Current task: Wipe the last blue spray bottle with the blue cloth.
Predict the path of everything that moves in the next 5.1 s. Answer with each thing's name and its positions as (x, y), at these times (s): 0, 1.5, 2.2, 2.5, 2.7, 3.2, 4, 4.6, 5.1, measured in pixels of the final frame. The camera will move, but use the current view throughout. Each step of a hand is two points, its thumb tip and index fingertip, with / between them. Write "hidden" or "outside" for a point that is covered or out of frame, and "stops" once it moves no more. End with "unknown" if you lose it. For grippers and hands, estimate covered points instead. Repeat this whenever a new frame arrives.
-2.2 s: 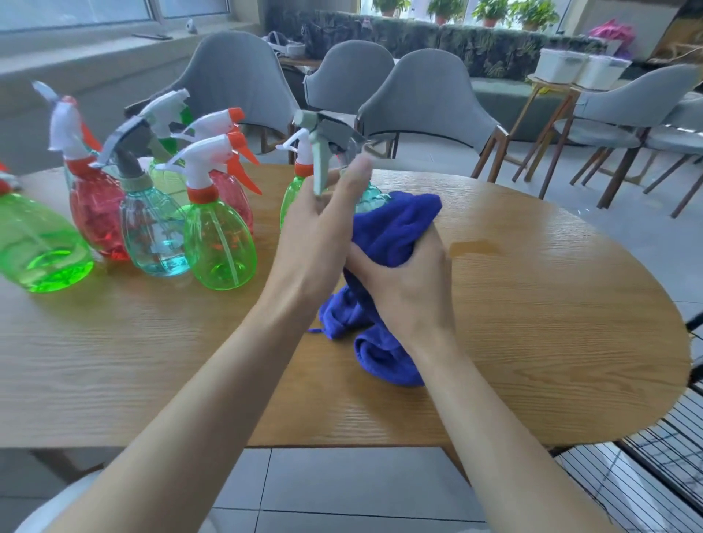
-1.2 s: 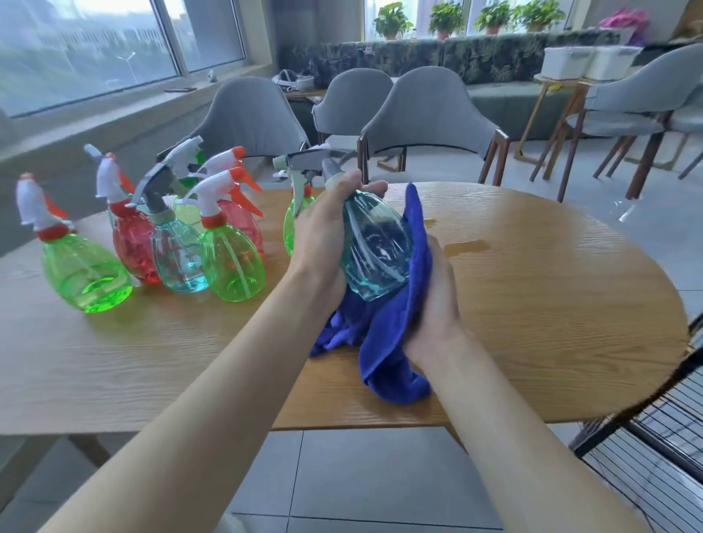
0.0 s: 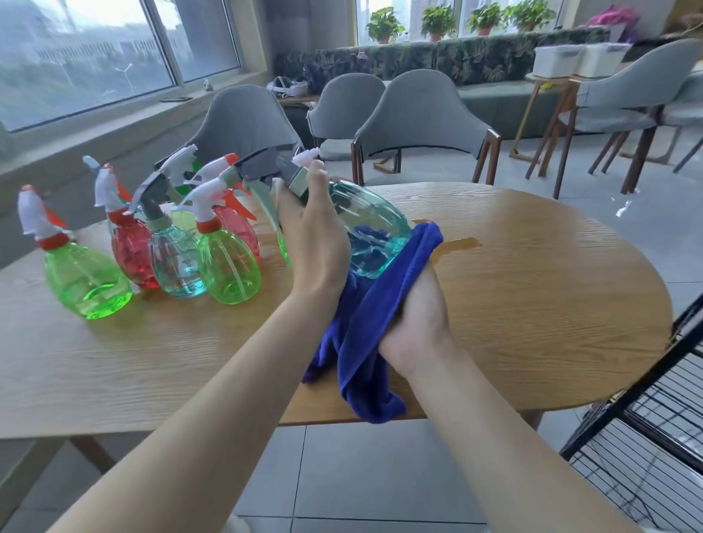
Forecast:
blue cloth: (366, 324) (375, 313) (363, 316) (369, 308) (370, 289) (420, 212) (484, 199) (528, 230) (469, 241)
blue spray bottle with grey head: (357, 223) (308, 277) stops
left hand: (314, 156)/(289, 164) (309, 217)/(313, 225) (307, 257)/(286, 290) (357, 197)/(343, 252) (364, 170)/(348, 204) (395, 70)/(362, 74) (468, 39)/outside (488, 156)/(484, 182) (429, 120)/(450, 117)
right hand: (407, 231)/(358, 232) (366, 237)/(379, 249) (361, 220)/(379, 259) (371, 220)/(363, 245) (385, 190)/(383, 209) (401, 113)/(492, 85) (552, 29)/outside outside (533, 84)/(535, 97)

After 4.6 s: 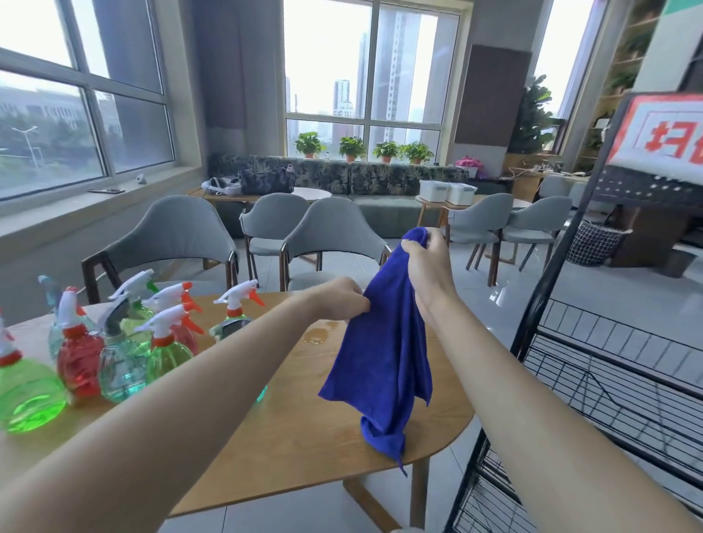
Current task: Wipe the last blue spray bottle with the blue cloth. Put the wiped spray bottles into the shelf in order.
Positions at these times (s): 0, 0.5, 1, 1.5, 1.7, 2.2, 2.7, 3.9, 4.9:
blue cloth: (384, 346) (355, 351) (340, 348) (337, 338) (330, 330) (328, 316) (339, 279) (334, 391) (334, 391)
left hand: (360, 304)/(360, 317) (329, 279)/(340, 278) (317, 270)/(328, 269) (316, 262)/(322, 258) (297, 251)/(308, 260) (289, 224)/(285, 236) (296, 222)/(293, 231) (304, 337)/(282, 327) (255, 329)/(252, 301)
right hand: (404, 243)/(406, 240) (378, 272)/(380, 276) (350, 290)/(359, 293) (376, 295)/(368, 288) (389, 294)/(369, 278) (380, 269)/(365, 253) (380, 254)/(369, 248) (356, 350)/(351, 336) (276, 305)/(263, 302)

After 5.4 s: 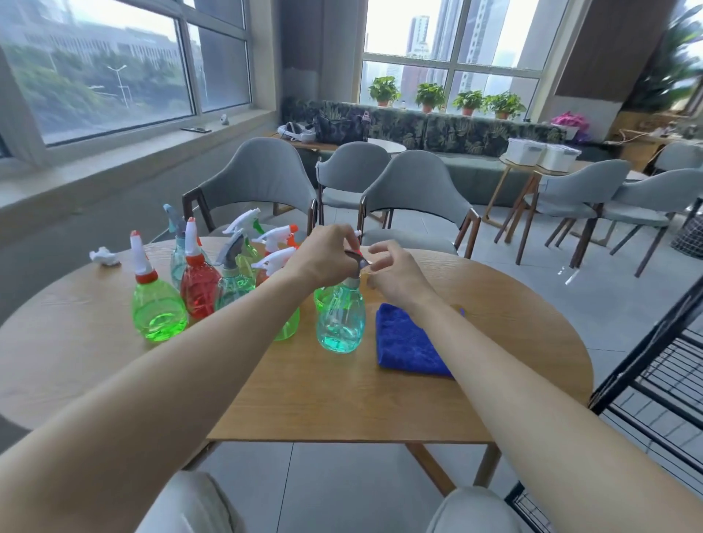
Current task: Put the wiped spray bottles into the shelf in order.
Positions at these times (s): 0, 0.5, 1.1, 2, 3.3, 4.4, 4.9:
blue spray bottle with grey head: (342, 313) (384, 280) (447, 229) outside outside hidden hidden
green spray bottle with orange trigger: (324, 295) (324, 295) (378, 260) outside outside hidden hidden
blue spray bottle with grey head: (233, 284) (233, 284) (233, 284) (233, 284) (233, 284) (233, 284) (237, 299)
left hand: (357, 268)/(358, 251) (358, 198)/(357, 210) (410, 199)/(402, 209) outside outside (295, 228)/(293, 221) (238, 251)/(246, 244)
right hand: (363, 276)/(367, 252) (377, 246)/(384, 242) (430, 212)/(432, 217) outside outside (330, 238)/(321, 227) (272, 270)/(259, 257)

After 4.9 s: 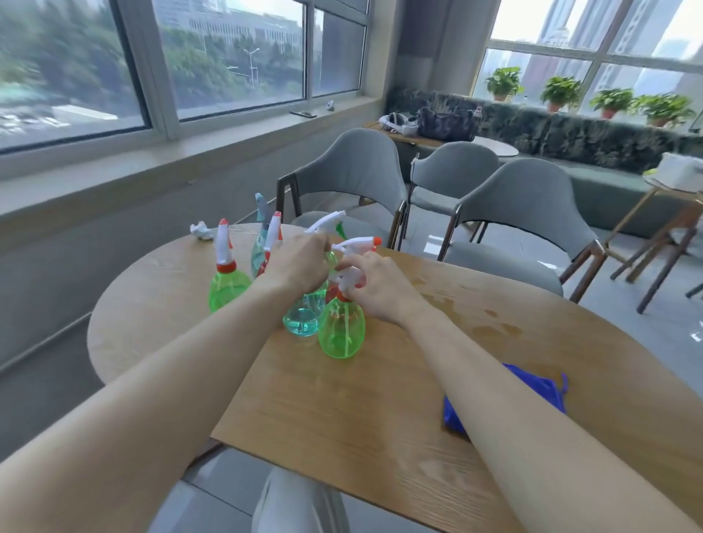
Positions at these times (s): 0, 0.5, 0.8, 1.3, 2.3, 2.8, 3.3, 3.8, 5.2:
blue spray bottle with grey head: (304, 306) (347, 303) (451, 294) outside outside outside outside stops
green spray bottle with orange trigger: (342, 322) (395, 320) (520, 330) outside outside outside outside stops
pale green spray bottle with green trigger: (328, 255) (328, 255) (328, 255) (328, 255) (328, 255) (328, 255) (328, 255) (328, 255) (369, 281)
red spray bottle with white head: (349, 280) (349, 280) (349, 280) (349, 280) (349, 280) (349, 280) (349, 280) (349, 280) (411, 315)
left hand: (314, 257)/(325, 250) (368, 234)/(368, 230) (476, 207)/(489, 200) outside outside outside outside (458, 279)/(458, 265) (376, 227)/(375, 227)
right hand: (345, 286)/(335, 268) (399, 266)/(413, 244) (503, 246)/(518, 250) outside outside outside outside (536, 263)/(519, 253) (415, 266)/(424, 268)

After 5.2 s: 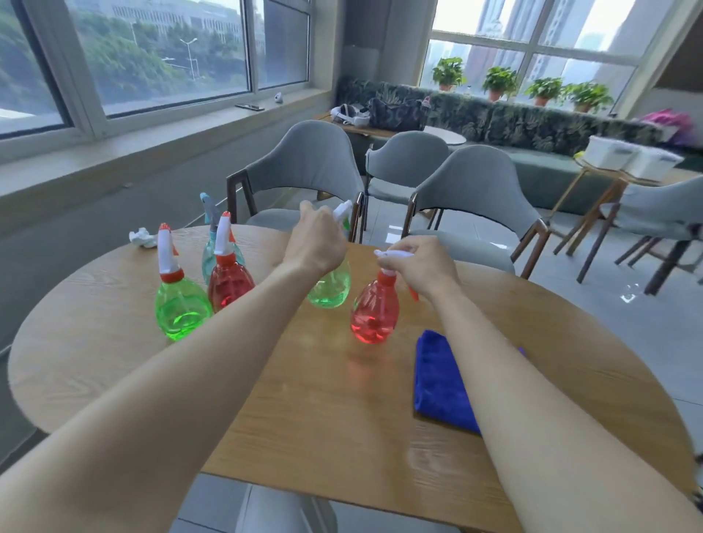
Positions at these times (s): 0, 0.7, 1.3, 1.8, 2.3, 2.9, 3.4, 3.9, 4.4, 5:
pale green spray bottle with green trigger: (331, 277) outside outside outside outside outside stops
red spray bottle with white head: (376, 308) outside outside outside outside outside stops
left hand: (333, 220)/(333, 221) outside outside outside outside outside outside (360, 236)/(361, 230) (195, 242)/(179, 232) (195, 269)/(189, 233)
right hand: (376, 258)/(385, 259) outside outside outside outside outside outside (405, 237)/(397, 227) (222, 259)/(226, 231) (229, 273)/(225, 257)

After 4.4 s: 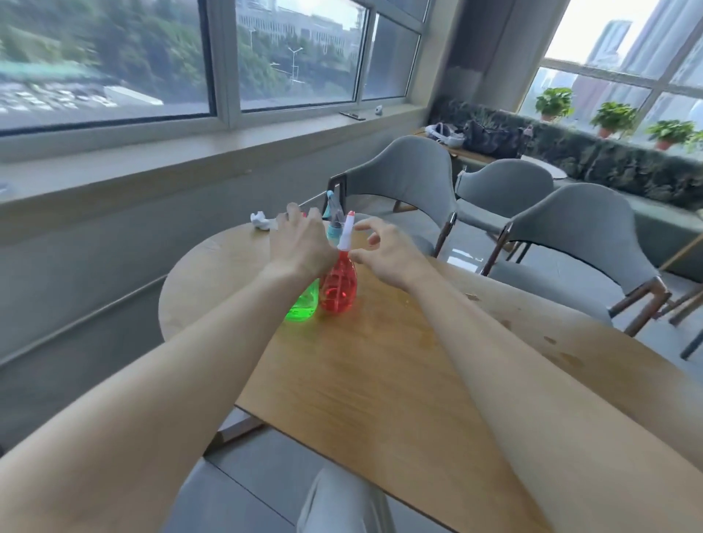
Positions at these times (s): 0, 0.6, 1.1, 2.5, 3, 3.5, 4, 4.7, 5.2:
green spray bottle with orange trigger: (302, 295) (302, 295) (396, 291) hidden hidden hidden hidden hidden hidden
red spray bottle with white head: (339, 282) (338, 285) (432, 297) hidden hidden hidden hidden hidden hidden
left hand: (330, 235)/(315, 223) (321, 258)/(319, 226) (418, 236)/(426, 195) unknown
right hand: (351, 254)/(355, 229) (345, 268)/(345, 252) (438, 243)/(439, 240) unknown

